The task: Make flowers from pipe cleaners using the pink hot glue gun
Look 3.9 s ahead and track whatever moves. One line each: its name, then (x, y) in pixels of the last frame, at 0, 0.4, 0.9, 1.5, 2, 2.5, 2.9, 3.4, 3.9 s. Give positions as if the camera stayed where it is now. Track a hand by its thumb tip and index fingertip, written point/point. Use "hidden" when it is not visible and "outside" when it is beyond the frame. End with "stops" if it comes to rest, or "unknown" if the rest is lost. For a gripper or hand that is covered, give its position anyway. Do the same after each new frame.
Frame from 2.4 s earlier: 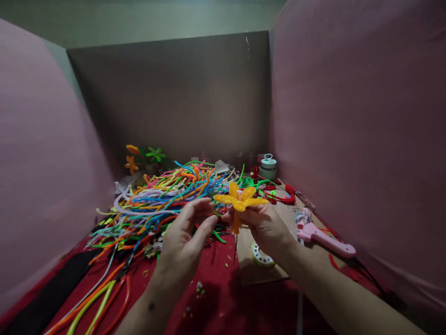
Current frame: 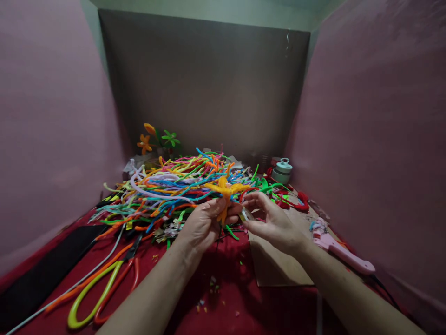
orange pipe cleaner flower: (226, 191) (227, 190) (231, 194) (239, 201) (250, 205) (251, 204) (253, 211) (256, 202) (243, 189)
small round thread spool with holes: (245, 216) (248, 226) (255, 234) hidden hidden hidden (264, 236) (263, 229) (246, 219)
left hand: (229, 200)/(233, 202) (232, 200)/(233, 200) (236, 206)/(240, 207) (243, 208)/(248, 215) (249, 213)/(247, 224) (248, 212)/(248, 223) (252, 220)/(250, 229) (257, 221)/(248, 207) (236, 212)/(241, 208)
right hand: (245, 224)/(243, 203) (250, 226)/(243, 219) (245, 221)/(246, 224) (251, 214)/(253, 223) (248, 211)/(251, 222) (250, 214)/(247, 218) (253, 223)/(251, 217) (255, 211)/(252, 206) (239, 196)/(238, 198)

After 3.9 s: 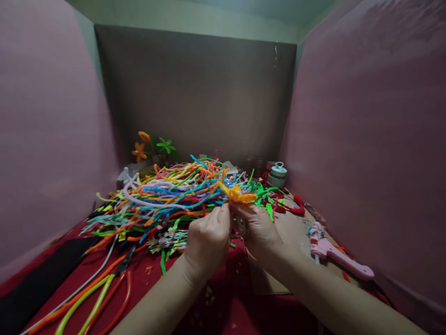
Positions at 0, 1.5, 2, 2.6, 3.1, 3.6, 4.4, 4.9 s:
orange pipe cleaner flower: (237, 195) (235, 205) stops
small round thread spool with holes: (240, 226) (241, 229) (243, 230) (242, 233) (241, 233) (241, 233) (243, 235) hidden
left hand: (231, 219)/(235, 214) (231, 216)/(230, 225) (229, 210)/(224, 226) (230, 217)/(233, 228) (227, 211)/(224, 229) (228, 213)/(230, 225) (230, 223)/(229, 214) (226, 223)/(232, 226)
right hand: (232, 203)/(231, 204) (234, 214)/(234, 211) (232, 216)/(230, 210) (233, 213)/(231, 210) (232, 215)/(229, 208) (235, 218)/(228, 216) (235, 215)/(232, 210) (232, 216)/(231, 210)

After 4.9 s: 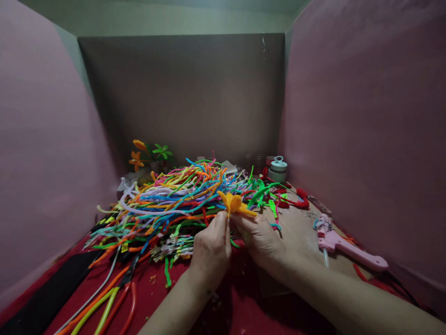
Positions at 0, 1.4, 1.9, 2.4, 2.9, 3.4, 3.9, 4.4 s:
orange pipe cleaner flower: (234, 206) (231, 211) (226, 220) (232, 204) (231, 210) (232, 201) stops
left hand: (227, 225)/(234, 227) (228, 219)/(227, 232) (225, 226)/(225, 241) (232, 223)/(233, 223) (229, 222)/(231, 234) (238, 224)/(234, 218) (227, 223)/(232, 216) (229, 219)/(233, 213)
right hand: (232, 217)/(231, 211) (233, 222)/(231, 214) (239, 224)/(226, 217) (231, 214)/(229, 208) (234, 221)/(232, 219) (232, 214)/(229, 207) (227, 223)/(226, 211) (231, 211)/(231, 208)

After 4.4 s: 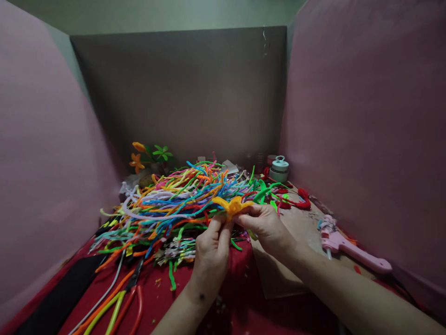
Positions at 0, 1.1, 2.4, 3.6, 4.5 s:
orange pipe cleaner flower: (233, 207) (235, 207) (243, 218) (239, 210) (235, 203)
left hand: (232, 224)/(235, 217) (234, 221)/(234, 234) (235, 235)/(239, 248) (233, 227)/(236, 241) (232, 223)/(233, 233)
right hand: (234, 218)/(233, 214) (235, 224)/(230, 215) (242, 235)/(243, 232) (240, 228)/(237, 228) (237, 220)/(231, 223)

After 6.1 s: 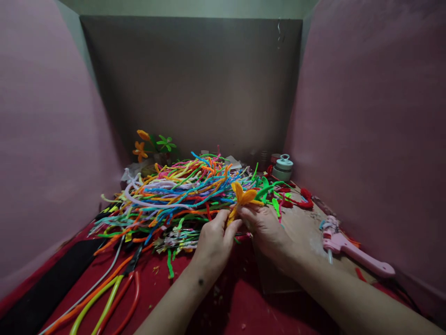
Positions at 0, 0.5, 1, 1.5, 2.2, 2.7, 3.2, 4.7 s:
orange pipe cleaner flower: (243, 198) (242, 198) (245, 196) (251, 194) (251, 196) (242, 195) (244, 197) (243, 199)
left hand: (240, 220)/(240, 225) (234, 209)/(237, 217) (236, 217)/(240, 233) (240, 232)/(243, 232) (242, 232)/(247, 239) (236, 224)/(236, 231) (243, 224)/(238, 220) (236, 217)/(233, 215)
right hand: (239, 210)/(234, 208) (240, 210)/(233, 210) (244, 209)/(236, 208) (250, 208)/(239, 208) (252, 210)/(241, 211) (242, 207)/(235, 208) (240, 208)/(238, 212) (239, 209)/(238, 214)

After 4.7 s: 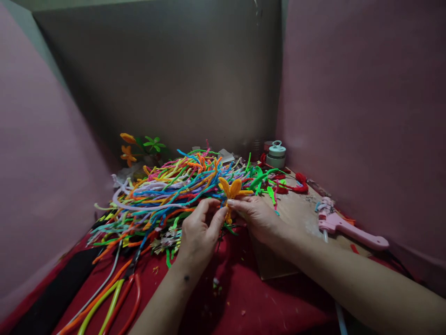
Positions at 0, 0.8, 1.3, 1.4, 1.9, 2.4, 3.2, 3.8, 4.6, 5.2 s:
left hand: (226, 211)/(224, 209) (222, 219)/(226, 221) (227, 214)/(228, 221) (226, 218)/(226, 227) (227, 218)/(230, 224) (225, 214)/(228, 227) (232, 216)/(231, 222) (221, 215)/(221, 228) (223, 213)/(231, 227) (226, 212)/(227, 223)
right hand: (228, 203)/(228, 208) (225, 206)/(222, 202) (228, 209)/(225, 212) (229, 211)/(228, 220) (226, 207)/(222, 203) (229, 212)/(220, 210) (227, 208)/(222, 208) (225, 211)/(220, 209) (232, 211)/(227, 214) (227, 212)/(221, 207)

